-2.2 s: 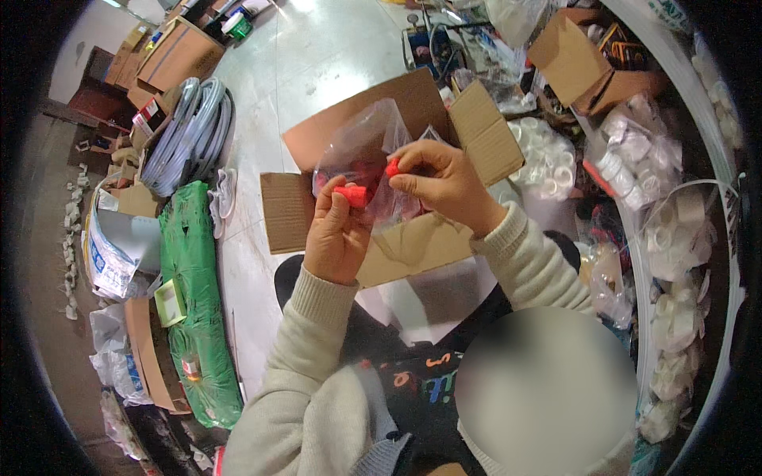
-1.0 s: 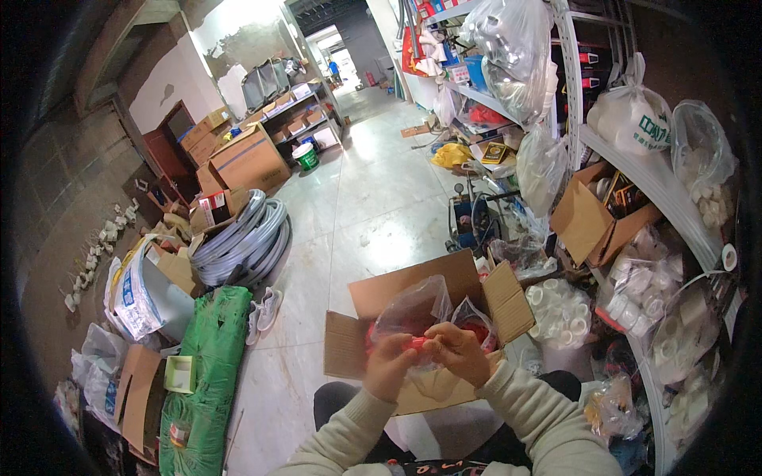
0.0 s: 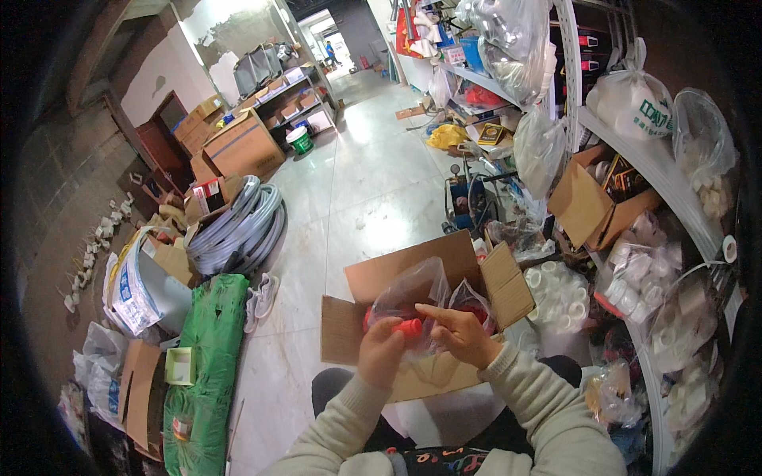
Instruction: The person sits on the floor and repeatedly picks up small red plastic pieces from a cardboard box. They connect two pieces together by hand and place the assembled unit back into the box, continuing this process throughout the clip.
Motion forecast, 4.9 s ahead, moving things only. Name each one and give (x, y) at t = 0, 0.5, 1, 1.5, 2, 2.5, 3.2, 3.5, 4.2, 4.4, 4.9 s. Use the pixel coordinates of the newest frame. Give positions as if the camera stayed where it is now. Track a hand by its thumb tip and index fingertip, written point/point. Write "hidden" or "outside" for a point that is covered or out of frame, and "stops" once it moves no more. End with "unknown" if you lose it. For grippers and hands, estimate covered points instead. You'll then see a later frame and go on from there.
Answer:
red plastic pipe sleeve: (408, 326) (402, 331) (404, 331) (404, 334) (360, 309) hidden hidden hidden hidden hidden hidden
red threaded plastic cap: hidden hidden hidden hidden hidden hidden hidden hidden (449, 294) (452, 286) (428, 284)
left hand: (398, 334)/(400, 322) (395, 334)/(397, 323) (395, 336)/(396, 324) (401, 340)/(402, 329) (362, 318)/(361, 311) (358, 312)/(357, 301) (434, 342)/(433, 339) (436, 342)/(438, 338) (420, 302)/(422, 294) (396, 291)/(405, 286) (399, 296)/(407, 293)
right hand: (436, 333)/(420, 315) (419, 345)/(412, 317) (421, 341)/(414, 319) (420, 341)/(410, 322) (427, 317)/(422, 306) (469, 318)/(469, 318) (458, 331)/(456, 329) (453, 336)/(453, 336) (457, 286)/(448, 288) (463, 270)/(445, 280) (437, 280)/(434, 279)

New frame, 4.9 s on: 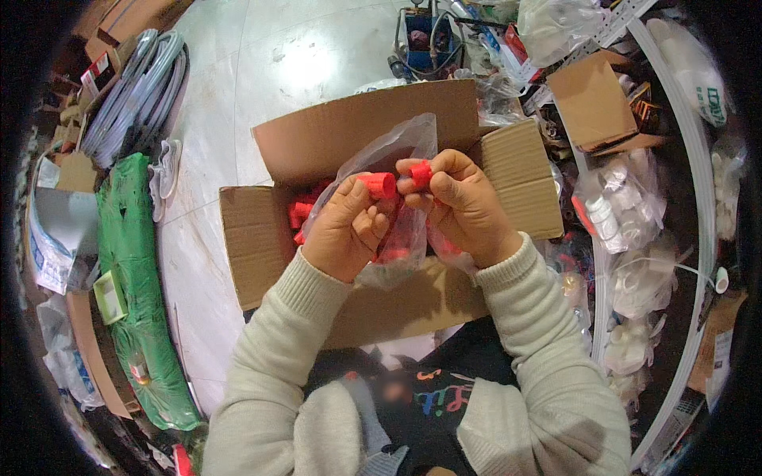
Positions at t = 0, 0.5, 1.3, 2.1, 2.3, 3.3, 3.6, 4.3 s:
red plastic pipe sleeve: (376, 186) (374, 185) (382, 188) (384, 191) (383, 188) (374, 188) (374, 189) (273, 180)
red threaded plastic cap: (420, 174) (398, 182) (402, 185) (401, 192) (407, 188) (397, 190) (395, 192) hidden
left hand: (358, 185)/(370, 177) (362, 182)/(368, 177) (367, 181)/(370, 192) (368, 185)/(376, 190) (375, 193)/(377, 174) (361, 192)/(362, 167) (359, 194)/(364, 170) (269, 189)/(260, 166)
right hand: (440, 170)/(431, 164) (402, 200)/(398, 165) (410, 198)/(400, 173) (406, 207)/(405, 181) (406, 201)/(412, 180) (422, 224)/(415, 171) (416, 229)/(410, 172) (472, 139)/(442, 140)

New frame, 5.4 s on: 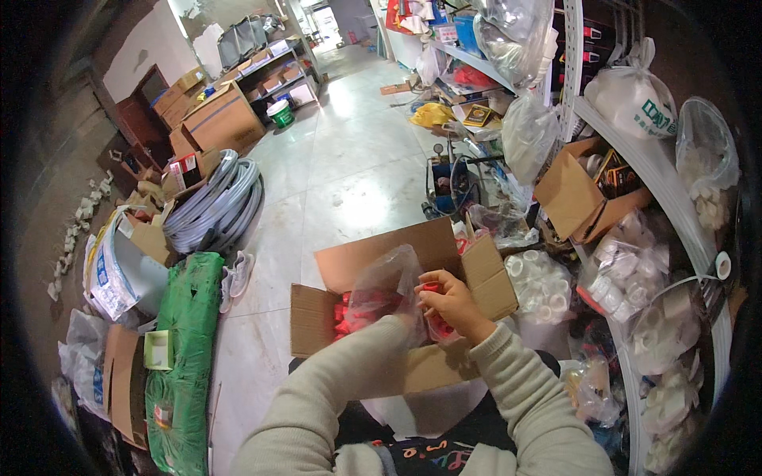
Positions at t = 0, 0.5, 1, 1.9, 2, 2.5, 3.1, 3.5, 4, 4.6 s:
red threaded plastic cap: (430, 287) (424, 289) (424, 285) (415, 274) (404, 278) (393, 278) (390, 287) (396, 289) (394, 287) (390, 284)
left hand: (432, 322)/(429, 319) (432, 323)/(432, 319) (424, 327)/(427, 321) (382, 291)/(387, 280) (376, 291)/(385, 281) (377, 290)/(385, 284) (378, 288)/(385, 288) (381, 295)/(384, 282) (378, 292)/(382, 281) (375, 289)/(381, 279)
right hand: (423, 293)/(420, 282) (417, 295)/(415, 284) (417, 289)/(416, 278) (415, 277)/(414, 268) (407, 283)/(404, 273) (391, 291)/(396, 277) (392, 301)/(388, 279) (393, 297)/(400, 288) (390, 293)/(397, 272) (389, 294)/(396, 270)

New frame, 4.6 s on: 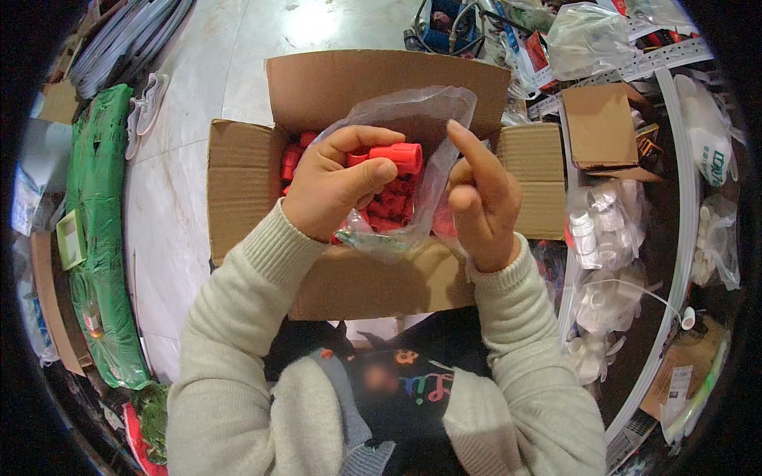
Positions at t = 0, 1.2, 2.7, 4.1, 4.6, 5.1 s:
red threaded plastic cap: (419, 158) (423, 149) (354, 119) hidden hidden hidden
red plastic pipe sleeve: (395, 158) (409, 160) (345, 137) hidden hidden hidden
red plastic pipe sleeve: (356, 159) hidden (297, 169) (271, 242) (294, 248) (391, 176)
left hand: (391, 164)/(395, 141) (395, 167)/(406, 158) (328, 154)/(336, 130) (292, 249)/(285, 211) (282, 251)/(284, 207) (380, 152)/(396, 141)
right hand: (439, 195)/(440, 139) (431, 177)/(438, 155) (574, 165)/(560, 166) outside outside (458, 204)/(459, 197)

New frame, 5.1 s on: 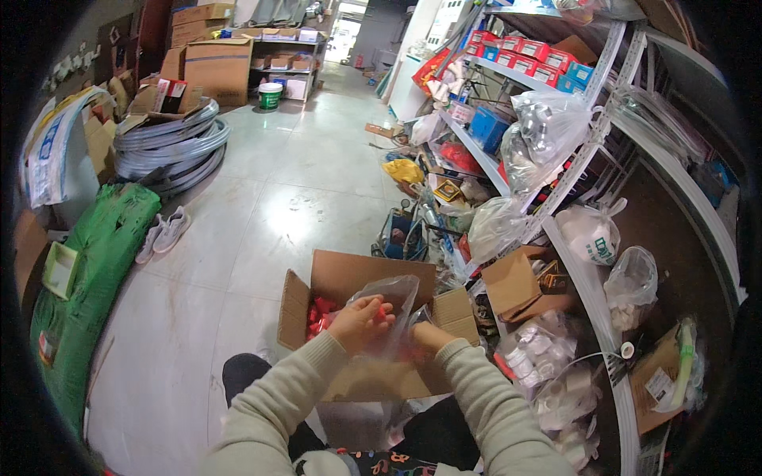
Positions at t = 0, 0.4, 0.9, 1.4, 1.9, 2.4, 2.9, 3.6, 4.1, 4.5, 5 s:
red threaded plastic cap: hidden hidden hidden (412, 315) (415, 317) (417, 320) hidden hidden hidden hidden (434, 298)
left hand: (377, 300)/(382, 299) (380, 308)/(383, 306) (368, 302)/(369, 297) (367, 297)/(373, 297) (379, 300)/(382, 297) (388, 308)/(386, 307) (388, 305)/(384, 305) (385, 305)/(386, 299) (382, 305)/(382, 298) (378, 302)/(378, 292) (336, 295)/(332, 279)
right hand: (414, 348)/(414, 346) (391, 358)/(391, 355) (409, 331)/(406, 326) (419, 298)/(409, 295) (399, 317)/(402, 307) (400, 322)/(406, 309) (403, 316)/(405, 305) (419, 311)/(409, 302) (412, 309)/(407, 297) (421, 302)/(411, 294) (428, 303)/(428, 287)

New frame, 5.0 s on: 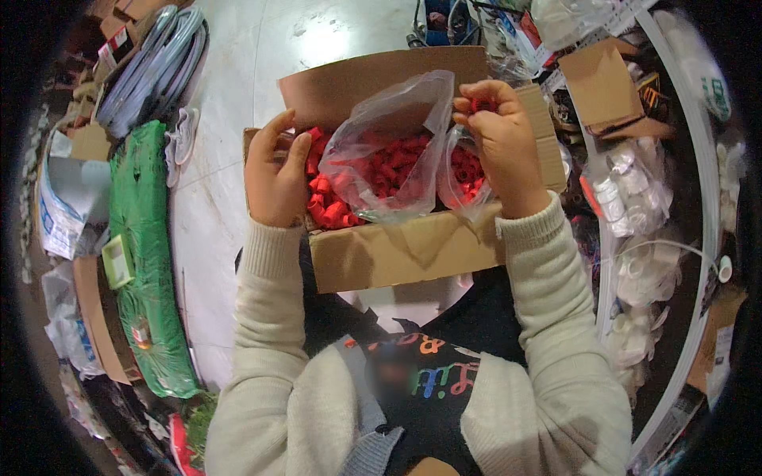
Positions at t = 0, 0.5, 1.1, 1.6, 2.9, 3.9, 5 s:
red threaded plastic cap: (482, 107) (443, 108) (450, 121) (468, 113) (410, 130) (414, 132) (309, 129)
red plastic pipe sleeve: hidden hidden hidden (394, 150) (386, 128) (395, 135) (292, 130)
red plastic pipe sleeve: hidden hidden hidden hidden (378, 159) hidden (264, 149)
left hand: (310, 138)/(300, 116) (409, 166)/(405, 164) (432, 177)/(428, 173) (393, 133)/(403, 135) (362, 117)/(380, 111) (389, 140)/(386, 123) (292, 134)/(285, 117)
right hand: (473, 116)/(468, 88) (440, 115)/(435, 94) (443, 127)/(440, 105) (461, 113)/(453, 90) (410, 148)/(415, 121) (435, 151)/(427, 125) (461, 139)/(467, 146)

